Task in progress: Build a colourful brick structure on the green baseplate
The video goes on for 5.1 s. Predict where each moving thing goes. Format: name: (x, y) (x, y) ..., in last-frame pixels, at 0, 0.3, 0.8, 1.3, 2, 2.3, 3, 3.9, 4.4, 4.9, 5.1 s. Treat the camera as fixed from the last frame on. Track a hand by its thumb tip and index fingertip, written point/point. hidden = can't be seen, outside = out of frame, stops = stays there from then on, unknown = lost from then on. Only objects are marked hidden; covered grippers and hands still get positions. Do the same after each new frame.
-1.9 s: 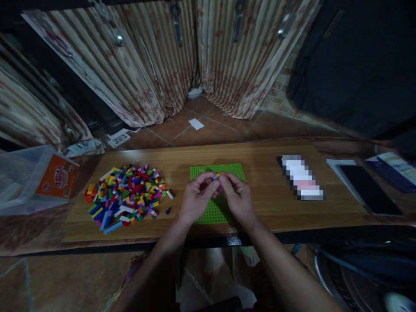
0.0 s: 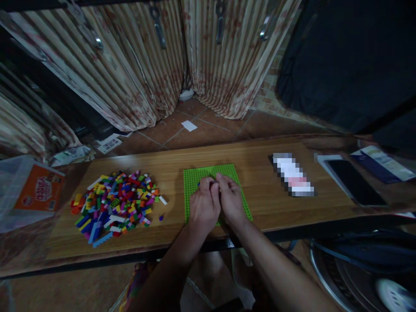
small light blue brick: hidden hidden hidden (182, 177) hidden hidden (172, 189) (203, 201) (202, 203) (196, 207) (181, 211)
left hand: (215, 184)/(216, 185) (216, 184)/(217, 184) (213, 182)/(214, 182) (173, 172)/(181, 180) (45, 185)/(68, 194) (48, 185)/(68, 195) (171, 185)/(175, 194) (194, 199)/(197, 198) (195, 202)/(199, 200) (180, 195)/(184, 194) (145, 191)/(150, 190)
right hand: (220, 174)/(216, 186) (222, 177)/(222, 187) (217, 179)/(218, 187) (198, 189)/(199, 191) (158, 199)/(152, 192) (147, 204)/(145, 191) (170, 197)/(166, 188) (204, 205)/(199, 201) (203, 207)/(199, 202) (195, 211)/(194, 208) (181, 215)/(179, 212)

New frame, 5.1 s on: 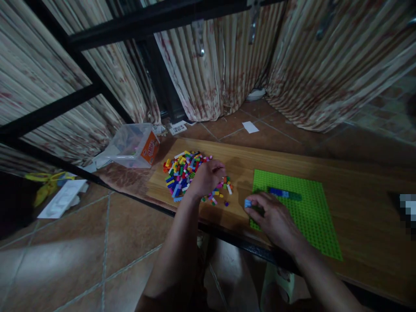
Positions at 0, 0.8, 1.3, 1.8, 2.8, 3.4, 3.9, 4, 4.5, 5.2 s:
small light blue brick: (248, 204) (227, 194) stops
long grey brick: hidden hidden hidden hidden (261, 187) (285, 205) (288, 206) (289, 206) (275, 205) (236, 197)
left hand: (224, 172)/(226, 173) (181, 184)/(183, 180) (186, 183)/(190, 178) (188, 175)/(187, 173) (262, 186)/(257, 191) (265, 196)/(264, 200) (266, 201)/(269, 204) (266, 201)/(269, 204) (229, 177)/(233, 179) (159, 176)/(163, 172)
right hand: (249, 207)/(246, 204) (231, 196)/(228, 194) (234, 196)/(230, 194) (237, 195)/(233, 195) (265, 199)/(261, 184) (290, 207)/(282, 203) (289, 211)/(284, 204) (291, 211)/(286, 205) (277, 210)/(276, 205) (240, 203)/(240, 199)

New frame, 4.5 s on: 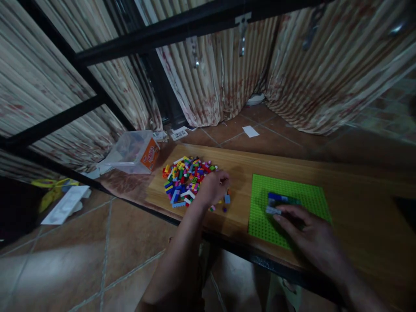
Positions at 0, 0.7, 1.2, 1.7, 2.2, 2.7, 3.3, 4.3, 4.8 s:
long grey brick: (273, 211) (236, 203) (232, 201) stops
dark blue brick: hidden hidden hidden hidden (245, 196) (263, 198) (290, 200) (248, 194) (237, 191)
red and orange brick cluster: hidden hidden hidden hidden (240, 194) (243, 191) (261, 191) (232, 195) (227, 191)
left hand: (227, 182)/(231, 184) (158, 181)/(162, 178) (177, 177)/(173, 174) (176, 174)/(179, 171) (236, 192)/(241, 186) (260, 200)/(257, 189) (279, 194)/(275, 187) (223, 182)/(223, 174) (220, 188)/(225, 186)
right hand: (276, 216)/(275, 211) (237, 209)/(239, 204) (234, 206)/(235, 201) (242, 203)/(241, 198) (247, 188)/(244, 183) (258, 187)/(254, 184) (296, 187)/(281, 186) (236, 187)/(234, 185) (225, 185)/(222, 181)

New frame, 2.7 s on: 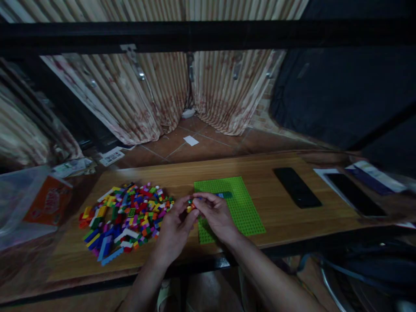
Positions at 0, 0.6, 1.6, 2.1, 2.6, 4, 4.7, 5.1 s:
dark blue brick: (203, 207) (221, 201) (192, 208) (181, 209) (185, 206) (181, 209) (207, 200) (233, 193)
red and orange brick cluster: (190, 205) (205, 198) (183, 212) (178, 208) stops
left hand: (200, 211)/(197, 200) (211, 200)/(209, 193) (165, 205)/(165, 195) (164, 213)/(169, 209) (163, 213)/(167, 206) (159, 216)/(165, 209) (164, 209)/(168, 203) (197, 212)/(202, 209)
right hand: (194, 201)/(192, 197) (221, 189)/(213, 191) (178, 206)/(178, 204) (167, 208)/(164, 205) (171, 204)/(169, 207) (170, 209)/(168, 209) (203, 204)/(203, 193) (229, 197)/(229, 190)

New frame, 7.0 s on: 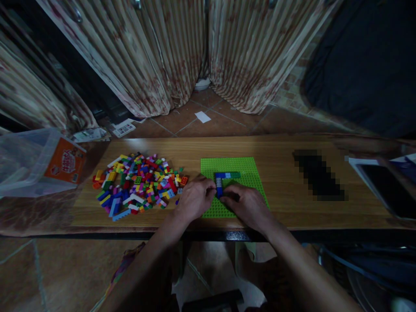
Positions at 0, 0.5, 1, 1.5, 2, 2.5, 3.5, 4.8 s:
right hand: (222, 198)/(222, 196) (225, 190)/(223, 195) stops

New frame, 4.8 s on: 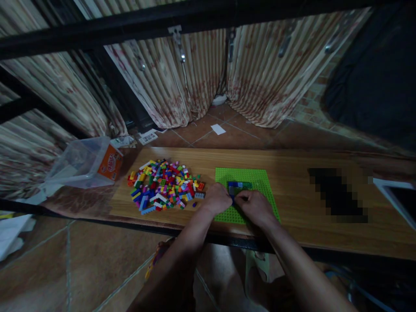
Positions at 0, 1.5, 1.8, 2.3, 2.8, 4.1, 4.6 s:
long grey brick: (200, 195) (218, 193) (237, 199) (242, 201) (238, 201) (235, 202) (239, 202)
left hand: (225, 199)/(229, 202) (216, 196)/(219, 195) (236, 203)/(239, 202) (224, 191)/(228, 192) (232, 198)/(230, 200) (237, 203)/(227, 195) (231, 197)/(229, 196)
right hand: (236, 198)/(233, 202) (252, 188)/(249, 189) (243, 204)/(237, 196) (247, 203)/(242, 202) (244, 204)/(240, 202) (243, 204)/(238, 203) (247, 200)/(243, 202)

